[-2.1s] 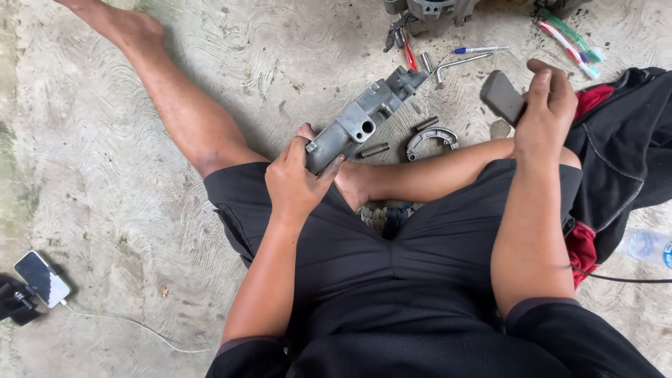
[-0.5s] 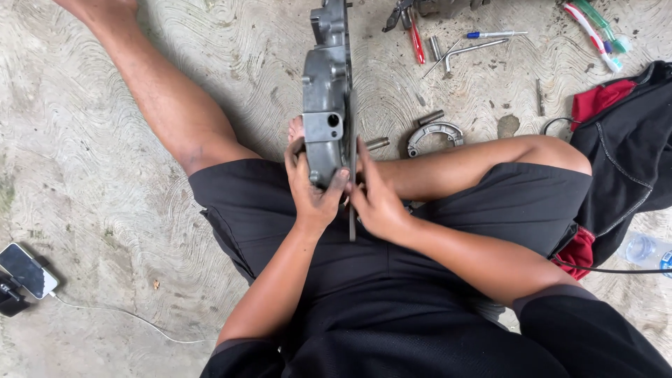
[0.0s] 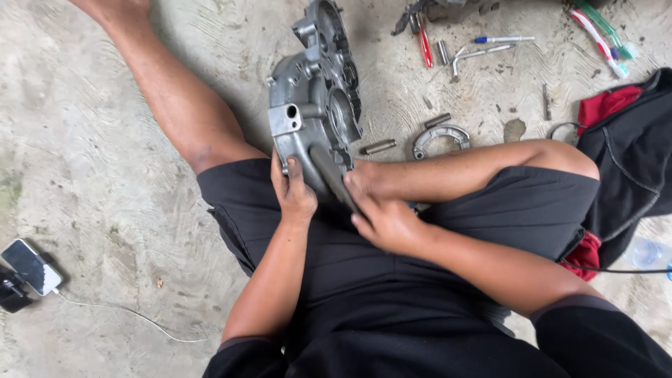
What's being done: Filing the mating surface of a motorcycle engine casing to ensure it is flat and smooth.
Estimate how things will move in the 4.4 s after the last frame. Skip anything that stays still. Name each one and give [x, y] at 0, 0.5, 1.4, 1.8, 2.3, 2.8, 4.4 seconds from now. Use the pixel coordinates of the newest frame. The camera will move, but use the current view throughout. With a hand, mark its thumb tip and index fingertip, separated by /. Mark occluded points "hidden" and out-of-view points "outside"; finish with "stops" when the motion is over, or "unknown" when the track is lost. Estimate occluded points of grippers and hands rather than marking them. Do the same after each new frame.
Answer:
silver motorcycle engine casing half: [315, 102] [317, 103] [332, 108] [327, 104] [331, 101] [325, 101] [317, 99]
flat dark metal file: [340, 187] [347, 182] [400, 155] [374, 154] [374, 203] [374, 203] [360, 178]
left hand: [299, 158]/[283, 137] [301, 158]/[301, 137] [331, 158]/[338, 162] [334, 160]/[335, 144] [333, 160]/[335, 143] [324, 161]/[322, 145] [309, 156]/[315, 142]
right hand: [350, 217]/[347, 187] [348, 207]/[342, 168] [398, 185]/[396, 141] [394, 179]/[369, 151] [374, 220]/[373, 173] [370, 223]/[371, 184] [363, 212]/[361, 182]

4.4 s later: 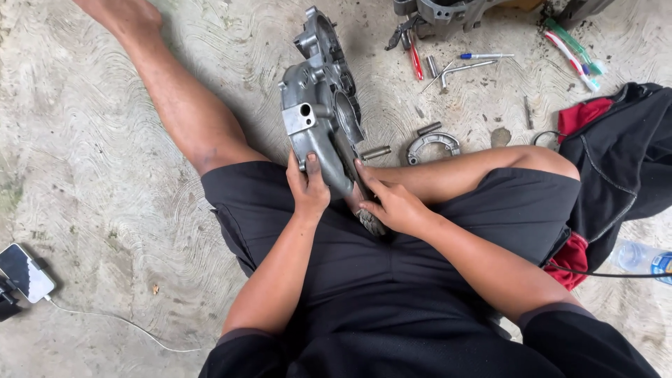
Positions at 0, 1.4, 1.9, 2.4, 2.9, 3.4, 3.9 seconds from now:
silver motorcycle engine casing half: [320, 100] [333, 92] [327, 88] [326, 81] [321, 85] stops
flat dark metal file: [358, 178] [365, 178] [357, 162] [363, 151] [357, 141] [363, 172] [367, 179]
left hand: [310, 153]/[317, 142] [356, 150]/[328, 134] [351, 145]/[324, 129] [354, 128]/[330, 108] [307, 121]/[300, 110] [299, 115]/[308, 117] [304, 115]/[311, 113]

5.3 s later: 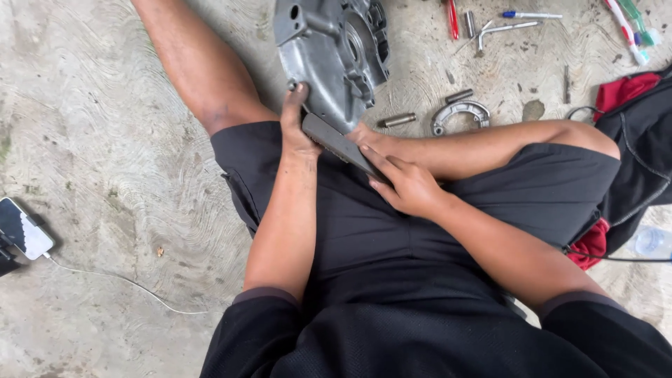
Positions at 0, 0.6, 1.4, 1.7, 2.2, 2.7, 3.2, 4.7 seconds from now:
silver motorcycle engine casing half: [331, 50] [335, 33] [348, 38] [347, 39] [348, 37] [339, 34] [339, 44] [343, 39]
flat dark metal file: [352, 153] [368, 122] [368, 135] [362, 136] [359, 130] [355, 132] [362, 147] [364, 115]
left hand: [301, 85]/[308, 75] [317, 97]/[330, 98] [337, 99]/[336, 108] [342, 99]/[340, 109] [339, 98]/[339, 109] [307, 98]/[330, 103] [299, 105]/[329, 87] [308, 103]/[329, 76]
right hand: [371, 183]/[363, 151] [373, 166]/[372, 122] [364, 180]/[369, 130] [368, 180]/[371, 138] [361, 179]/[366, 137] [354, 170]/[356, 124] [368, 186]/[366, 148] [374, 164]/[372, 126]

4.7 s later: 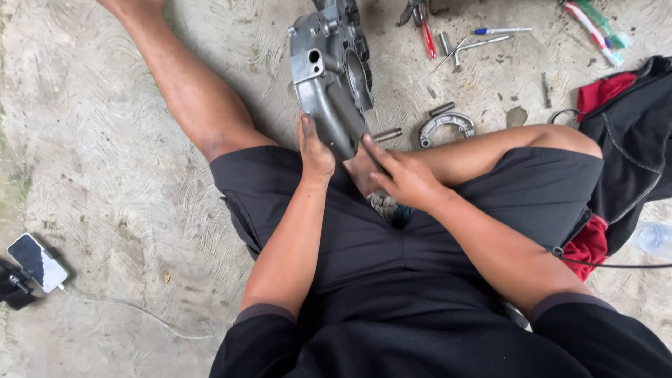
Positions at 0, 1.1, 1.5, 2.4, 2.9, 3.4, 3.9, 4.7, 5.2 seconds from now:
flat dark metal file: [357, 131] [359, 147] [366, 133] [364, 123] [358, 142] [359, 140] [355, 151] [361, 141] [357, 148]
left hand: [304, 124]/[322, 98] [323, 124]/[318, 103] [319, 119]/[330, 108] [316, 112]/[332, 109] [314, 116]/[327, 108] [316, 116]/[327, 102] [324, 120]/[326, 107] [323, 121]/[330, 107] [321, 123]/[333, 110]
right hand: [370, 176]/[366, 141] [362, 192]/[363, 154] [370, 178]/[365, 143] [372, 166]/[363, 122] [371, 191]/[362, 136] [373, 189]/[362, 139] [355, 180]/[354, 136] [360, 172]/[362, 129] [357, 176]/[358, 137]

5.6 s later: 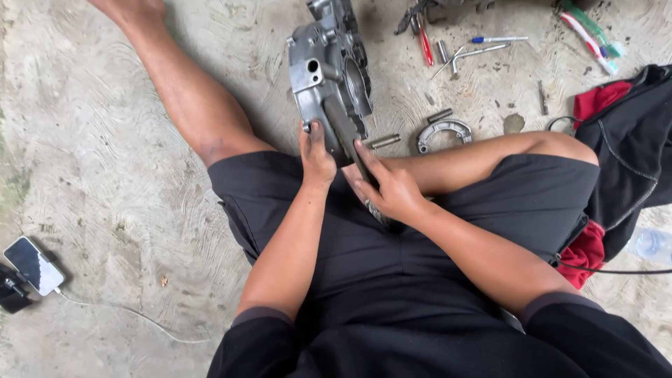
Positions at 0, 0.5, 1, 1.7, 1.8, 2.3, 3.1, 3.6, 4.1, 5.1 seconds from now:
flat dark metal file: [353, 151] [358, 142] [360, 142] [363, 138] [362, 136] [355, 151] [353, 140] [354, 141] [352, 138] [355, 135]
left hand: [315, 123]/[327, 110] [315, 124]/[328, 118] [315, 125]/[328, 118] [317, 118]/[327, 108] [317, 120]/[328, 112] [311, 122]/[323, 121] [309, 121]/[323, 125] [312, 120]/[323, 124] [312, 121]/[324, 121] [321, 120]/[327, 128]
right hand: [353, 181]/[353, 141] [361, 172]/[362, 132] [360, 173]/[361, 134] [368, 179]/[365, 133] [363, 172]/[364, 124] [356, 189]/[357, 139] [355, 176]/[356, 127] [360, 179]/[357, 132] stops

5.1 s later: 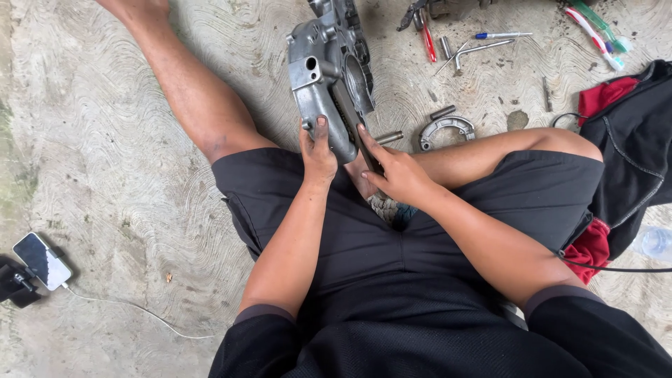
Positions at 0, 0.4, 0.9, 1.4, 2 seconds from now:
flat dark metal file: [356, 132] [355, 132] [356, 138] [357, 146] [349, 164]
left hand: [322, 118]/[328, 126] [321, 118]/[326, 127] [322, 120]/[328, 121] [335, 121]/[327, 114] [331, 132]/[319, 118]
right hand: [363, 173]/[359, 127] [363, 173]/[359, 128] [363, 178]/[357, 134] [361, 185]/[357, 137] [406, 31]/outside

